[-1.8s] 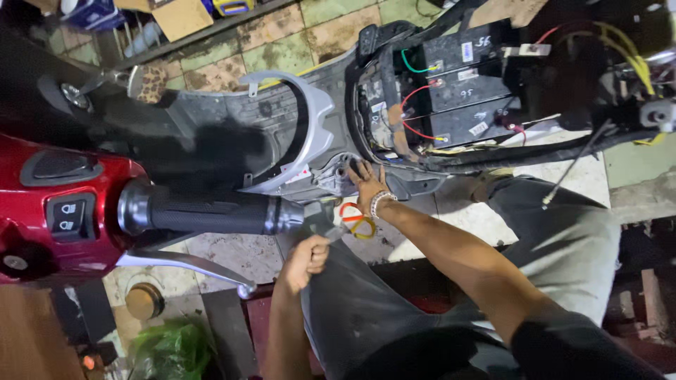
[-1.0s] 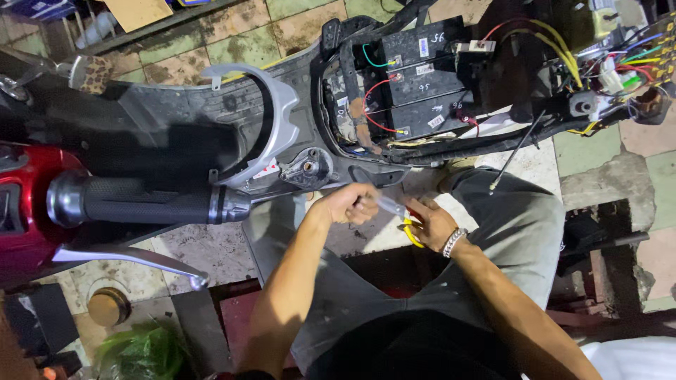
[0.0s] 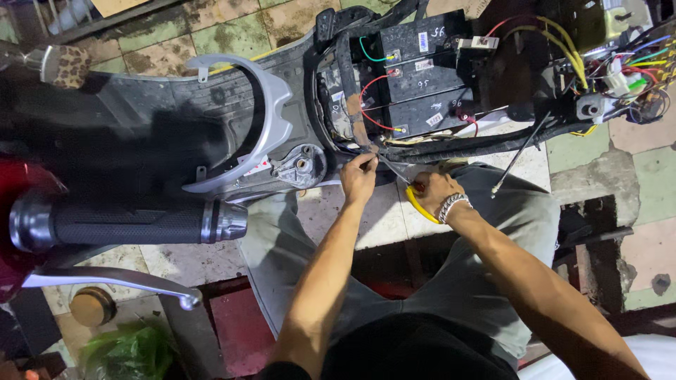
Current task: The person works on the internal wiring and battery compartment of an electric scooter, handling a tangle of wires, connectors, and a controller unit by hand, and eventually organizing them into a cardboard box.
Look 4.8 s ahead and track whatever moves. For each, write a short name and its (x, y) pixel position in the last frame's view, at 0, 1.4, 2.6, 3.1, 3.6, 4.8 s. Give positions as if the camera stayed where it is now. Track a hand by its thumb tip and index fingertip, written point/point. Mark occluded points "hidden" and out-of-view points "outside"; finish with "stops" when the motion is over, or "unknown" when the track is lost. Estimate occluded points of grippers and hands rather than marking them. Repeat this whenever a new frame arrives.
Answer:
scissors with red and yellow handles: (413, 189) (372, 202) (361, 173) stops
short black cable piece: (375, 154) hidden (379, 174) (378, 190) (377, 184) (374, 172)
left hand: (376, 159)/(372, 155) (319, 156)/(323, 163) (371, 190)/(371, 184) (376, 205)/(380, 208) (375, 198)/(379, 206) (369, 193)/(369, 192)
right hand: (407, 190)/(416, 187) (367, 207)/(385, 205) (385, 185)/(381, 184) (379, 189)/(377, 191) (379, 186)/(375, 189) (374, 170)/(378, 184)

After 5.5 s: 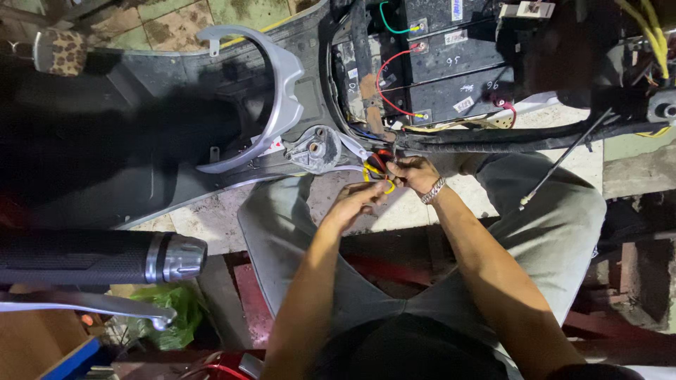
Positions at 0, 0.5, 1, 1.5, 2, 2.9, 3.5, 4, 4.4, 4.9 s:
white circuit breaker with wires: (528, 11) (528, 11) (528, 11) (528, 11) (507, 12) outside outside outside outside outside
short black cable piece: (393, 165) (392, 165) hidden hidden hidden outside outside hidden hidden hidden
left hand: (379, 186)/(383, 190) (392, 182)/(390, 181) (353, 184)/(355, 184) (418, 132)/(416, 131) (481, 14)/(465, 13) outside outside outside (503, 144)/(492, 146) (443, 205)/(437, 197)
right hand: (389, 165)/(391, 174) (387, 165)/(386, 167) (389, 190)/(395, 188) (420, 190)/(422, 176) (560, 92)/(546, 72) (526, 14)/(499, 16) outside outside outside (607, 130)/(579, 115)

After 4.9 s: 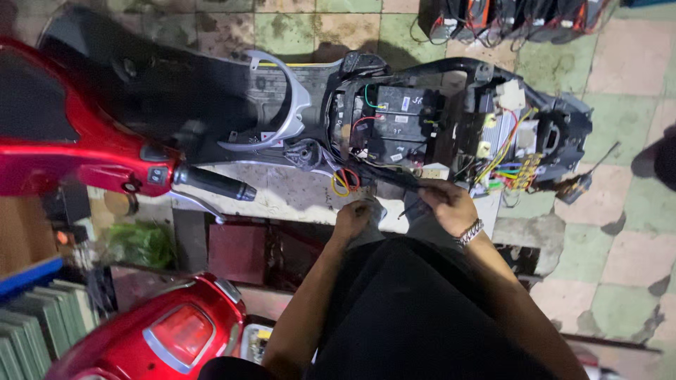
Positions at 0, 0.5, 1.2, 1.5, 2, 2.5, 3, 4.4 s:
left hand: (369, 212)/(369, 207) (412, 200)/(414, 198) outside outside outside outside outside outside
right hand: (425, 194)/(422, 185) (463, 226)/(466, 218) outside outside outside outside outside outside

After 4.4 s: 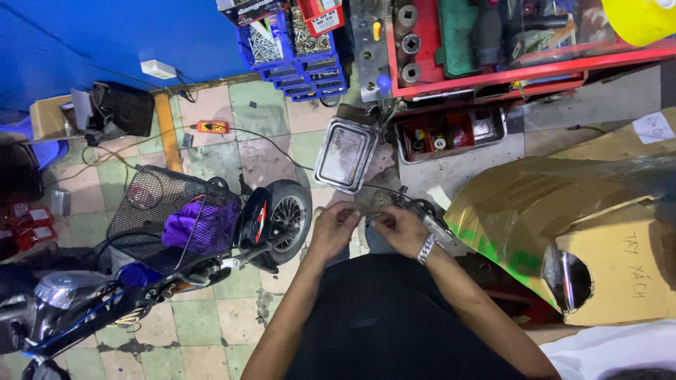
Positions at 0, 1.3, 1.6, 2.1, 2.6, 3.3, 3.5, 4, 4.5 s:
left hand: (358, 215)/(358, 210) (348, 212)/(348, 206) (341, 210)/(341, 204) (335, 208)/(335, 205) (339, 205)/(339, 199) (333, 206)/(336, 202) (341, 211)/(345, 207) (346, 239)/(348, 233) (340, 226)/(337, 215)
right hand: (374, 225)/(373, 213) (368, 225)/(368, 212) (360, 224)/(360, 213) (353, 224)/(353, 212) (355, 224)/(357, 214) (338, 232)/(343, 221) (339, 237)/(346, 226) (338, 266)/(347, 252) (347, 257)/(347, 245)

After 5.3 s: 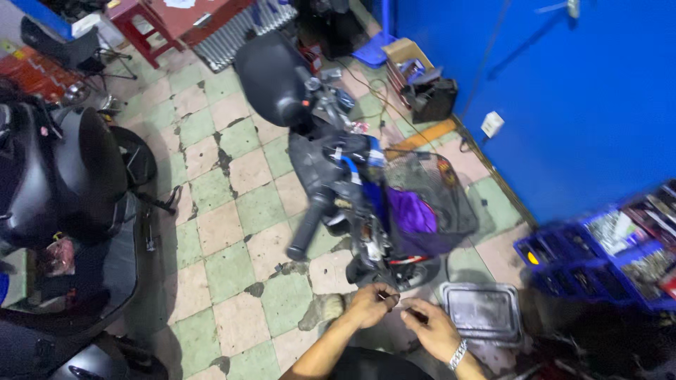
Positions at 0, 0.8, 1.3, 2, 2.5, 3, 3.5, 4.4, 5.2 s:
short red wire: hidden hidden hidden hidden hidden (284, 91) (265, 73) (147, 18) (108, 109)
red plastic bin of wires: hidden hidden hidden (247, 15) (313, 54) (277, 75) (269, 67) (269, 67) hidden
red plastic bin: hidden hidden hidden hidden (307, 68) (268, 78) (258, 68) outside hidden
short black cable piece: (386, 296) (184, 187) hidden hidden hidden hidden hidden hidden hidden
left hand: (395, 299)/(395, 297) (188, 184)/(194, 184) (132, 109)/(139, 111) (222, 57)/(224, 59) (304, 75)/(312, 59) (268, 90)/(279, 84) (259, 79)/(269, 75) (131, 6)/(143, 13) (107, 108)/(110, 109)
right hand: (402, 316)/(401, 304) (199, 193)/(208, 192) (132, 91)/(140, 94) (211, 48)/(217, 52) (257, 82)/(263, 81) (275, 94)/(283, 100) (263, 73)/(266, 74) (146, 18)/(152, 22) (99, 109)/(105, 104)

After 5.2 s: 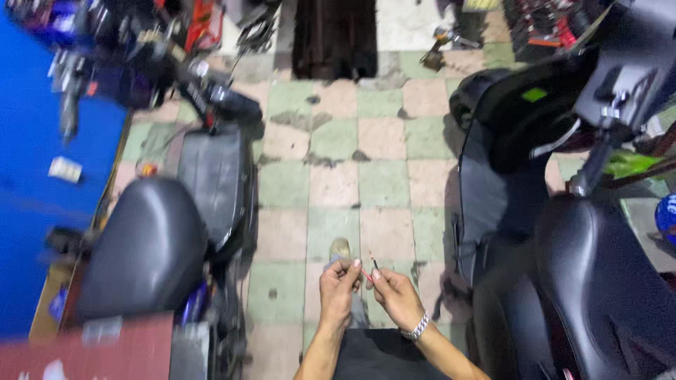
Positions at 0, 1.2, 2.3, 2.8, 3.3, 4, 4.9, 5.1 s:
short red wire: (367, 274) outside outside outside outside hidden outside outside
left hand: (359, 262)/(361, 267) outside outside outside outside outside outside outside
right hand: (374, 270)/(369, 284) outside outside outside outside outside outside outside

